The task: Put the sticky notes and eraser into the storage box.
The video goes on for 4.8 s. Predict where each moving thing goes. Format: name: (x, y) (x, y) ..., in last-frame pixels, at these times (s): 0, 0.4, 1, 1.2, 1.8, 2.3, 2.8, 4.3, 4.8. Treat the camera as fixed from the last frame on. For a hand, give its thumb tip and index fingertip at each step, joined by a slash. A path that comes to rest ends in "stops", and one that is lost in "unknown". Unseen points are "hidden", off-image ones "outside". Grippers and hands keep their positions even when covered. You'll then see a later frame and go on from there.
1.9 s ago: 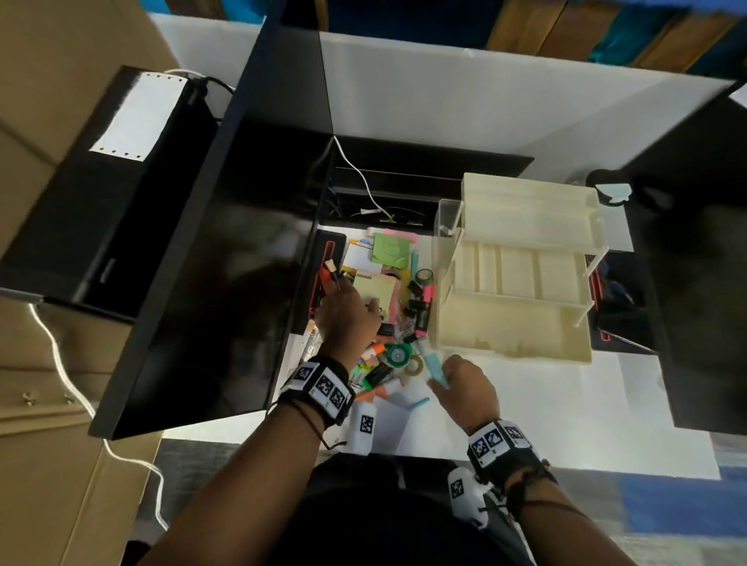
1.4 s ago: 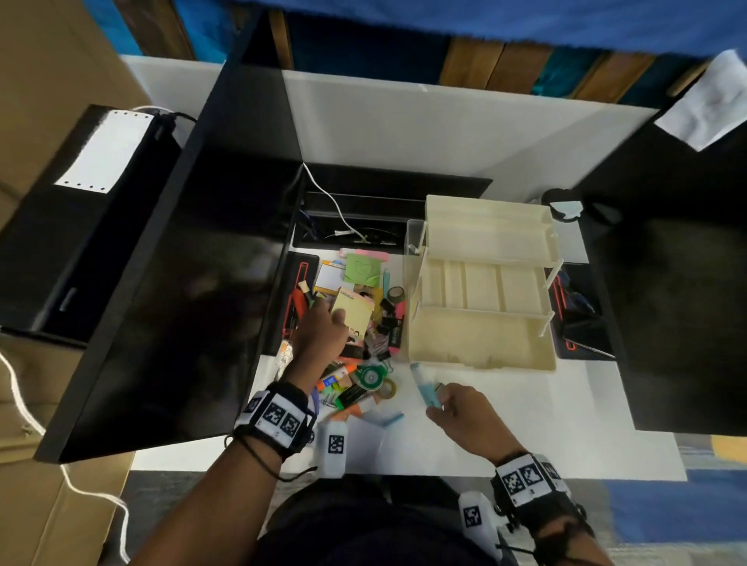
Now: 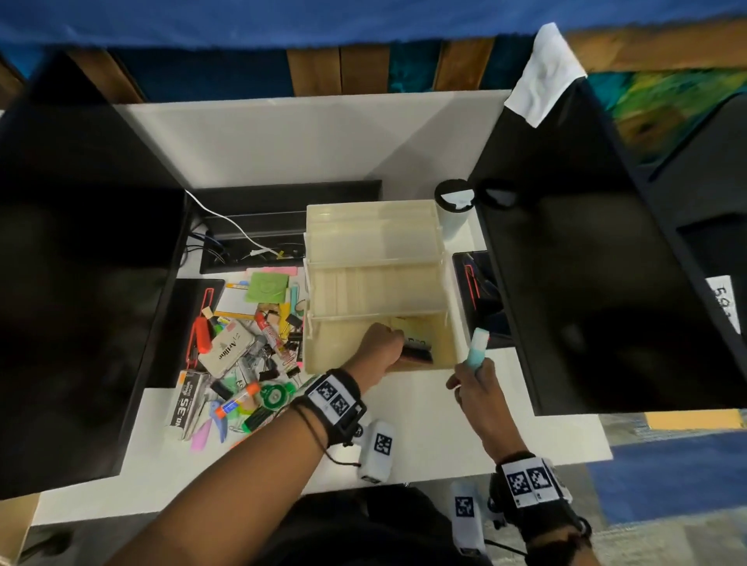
light blue highlighter: (476, 350) (462, 363) (425, 249) (403, 248) (391, 255) (400, 255) stops
white Artline box: (228, 348) (228, 348) (228, 348) (228, 348) (228, 348) (237, 337) (240, 336) (370, 334) (369, 336)
black and white SE 35 box: (187, 400) (187, 400) (187, 400) (187, 400) (187, 400) (187, 400) hidden (172, 399) (192, 382)
left hand: (399, 334)/(401, 341) (412, 331)/(412, 333) (370, 363)/(372, 349) (331, 366)/(339, 351) (235, 405)/(239, 390) (224, 371)/(218, 338) (242, 358)/(227, 329) (209, 410)/(195, 399) (201, 415)/(181, 396)
right hand: (460, 365)/(461, 368) (452, 374)/(455, 376) (442, 254)/(436, 245) (428, 242)/(415, 240) (415, 266)/(390, 251) (284, 383)/(266, 380) (302, 408)/(287, 414) (375, 348)/(376, 352) (366, 357)/(382, 350)

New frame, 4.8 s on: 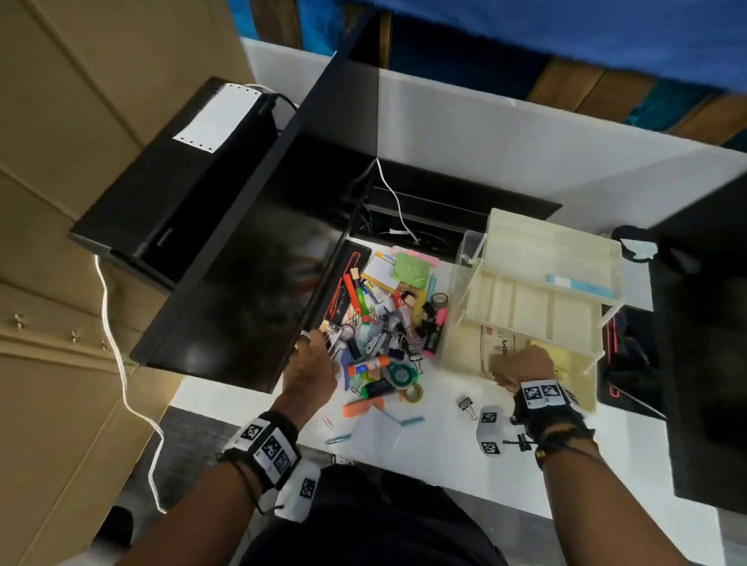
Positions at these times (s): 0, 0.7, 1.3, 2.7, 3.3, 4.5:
black and white SE 35 box: (326, 333) (327, 348) (437, 346) (456, 342) hidden (462, 338)
white note pad: (376, 434) (376, 434) (376, 434) (379, 436) (412, 327) (478, 372)
left hand: (334, 366)/(321, 342) (334, 373)/(314, 358) (428, 348)/(429, 338) (365, 457)/(375, 413) (410, 328)/(408, 313) (412, 275)/(390, 258)
right hand: (491, 368)/(504, 367) (496, 357)/(507, 365) (445, 362)/(432, 368) (465, 340)/(463, 355) (448, 322)/(442, 331) (486, 376)/(487, 367)

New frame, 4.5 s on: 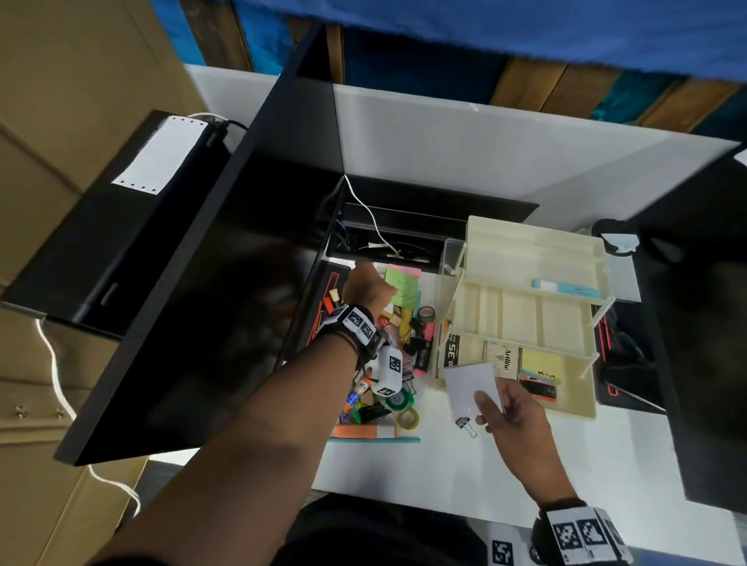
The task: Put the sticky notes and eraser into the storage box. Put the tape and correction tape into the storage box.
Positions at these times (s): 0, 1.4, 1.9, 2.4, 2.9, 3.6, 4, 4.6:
white note pad: (472, 390) (540, 386) (537, 365) (547, 369) stops
green sticky notes stack: (402, 287) (536, 409) hidden hidden hidden hidden (545, 382) (545, 382)
left hand: (394, 291)/(371, 276) (538, 396)/(535, 385) (537, 367)/(529, 361) (541, 368)/(532, 366) (539, 371)/(535, 367) (503, 381)/(515, 376) (352, 417)/(359, 406) (350, 418)/(354, 407)
right hand: (480, 394)/(480, 385) (571, 398)/(572, 388) (574, 435)/(575, 409) (564, 431)/(560, 405) (545, 404)/(547, 419) (540, 400)/(542, 389) (411, 425)/(397, 396) (397, 421)/(394, 391)

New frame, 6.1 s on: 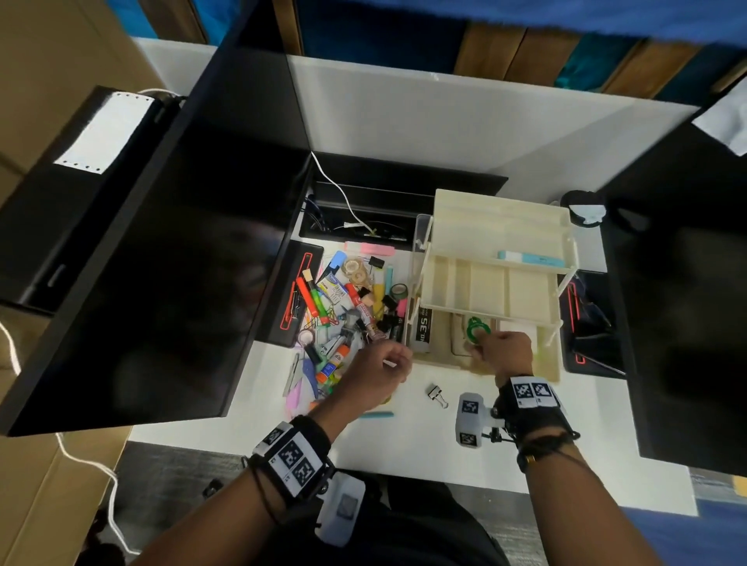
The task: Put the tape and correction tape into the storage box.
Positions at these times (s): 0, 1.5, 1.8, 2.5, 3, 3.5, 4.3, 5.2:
small clear plastic item: hidden hidden hidden (385, 363) (439, 340) (518, 366) (474, 361) hidden
left hand: (408, 360)/(412, 356) (314, 392)/(313, 381) (315, 378)/(312, 376) (390, 383)/(392, 343) (396, 381)/(399, 340) (400, 378)/(409, 344) (398, 383)/(407, 350) (366, 373)/(374, 346)
right hand: (475, 333)/(475, 344) (313, 356)/(330, 328) (319, 355)/(330, 340) (389, 359)/(389, 347) (449, 340)/(448, 336) (533, 361)/(524, 365) (487, 355)/(481, 361) (518, 369)/(523, 373)

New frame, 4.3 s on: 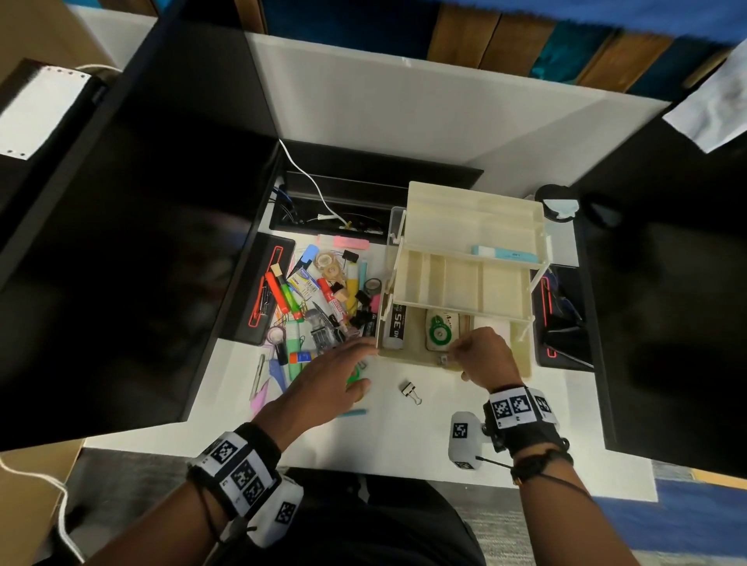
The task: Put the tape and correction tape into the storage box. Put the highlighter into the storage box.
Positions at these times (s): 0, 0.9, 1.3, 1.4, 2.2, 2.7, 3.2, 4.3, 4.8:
orange highlighter: (317, 406) (317, 406) (317, 406) (315, 407) (314, 403) (378, 378) (536, 296) (495, 241) (505, 240)
green and black highlighter: (340, 379) (340, 379) (340, 379) (340, 379) (340, 379) (352, 373) (351, 359) (434, 289) (476, 312)
left hand: (369, 382)/(378, 347) (336, 371)/(345, 344) (270, 399)/(273, 392) (278, 422)/(281, 405) (273, 407)/(273, 400) (329, 389)/(325, 380) (346, 374)/(336, 367) (457, 301)/(462, 295) (490, 307)/(489, 342)
right hand: (460, 351)/(454, 357) (491, 364)/(496, 368) (354, 396)/(347, 391) (329, 416)/(322, 401) (332, 421)/(329, 411) (375, 386)/(375, 385) (549, 293)/(540, 283) (505, 243)/(495, 232) (495, 308)/(483, 319)

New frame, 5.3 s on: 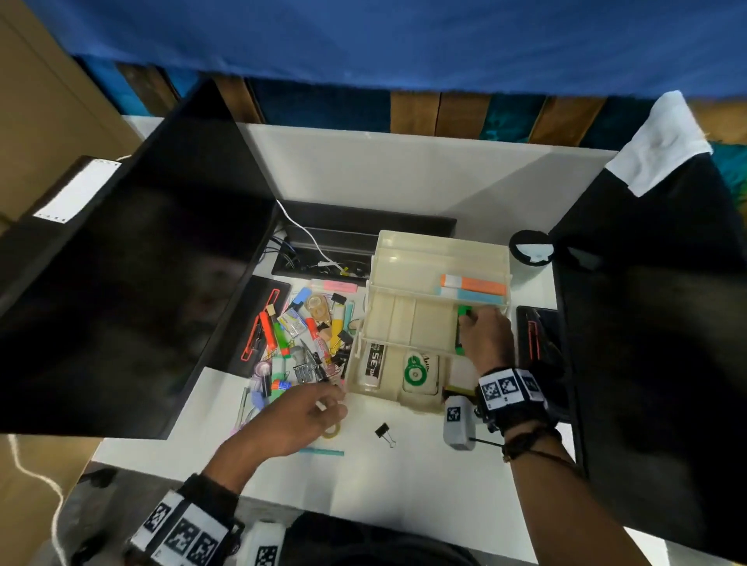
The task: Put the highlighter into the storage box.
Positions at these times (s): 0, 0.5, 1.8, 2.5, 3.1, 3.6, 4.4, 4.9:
red-capped marker: hidden hidden (312, 329) (476, 243) (464, 254) stops
thin light blue pen: (317, 452) (317, 452) (315, 451) (349, 329) (440, 233) (446, 246) (423, 243) (423, 243)
left hand: (345, 407)/(349, 401) (267, 416)/(264, 414) (270, 436)/(276, 437) (312, 352)/(305, 348) (409, 227)/(409, 231) (421, 241)/(419, 239) (287, 360)/(293, 357) (235, 420)/(252, 399)
right hand: (465, 315)/(467, 324) (421, 332)/(418, 329) (315, 337)/(322, 344) (483, 255)/(472, 240) (470, 269)/(466, 252) (474, 275)/(474, 253) (331, 384)/(328, 388) (324, 438)/(328, 425)

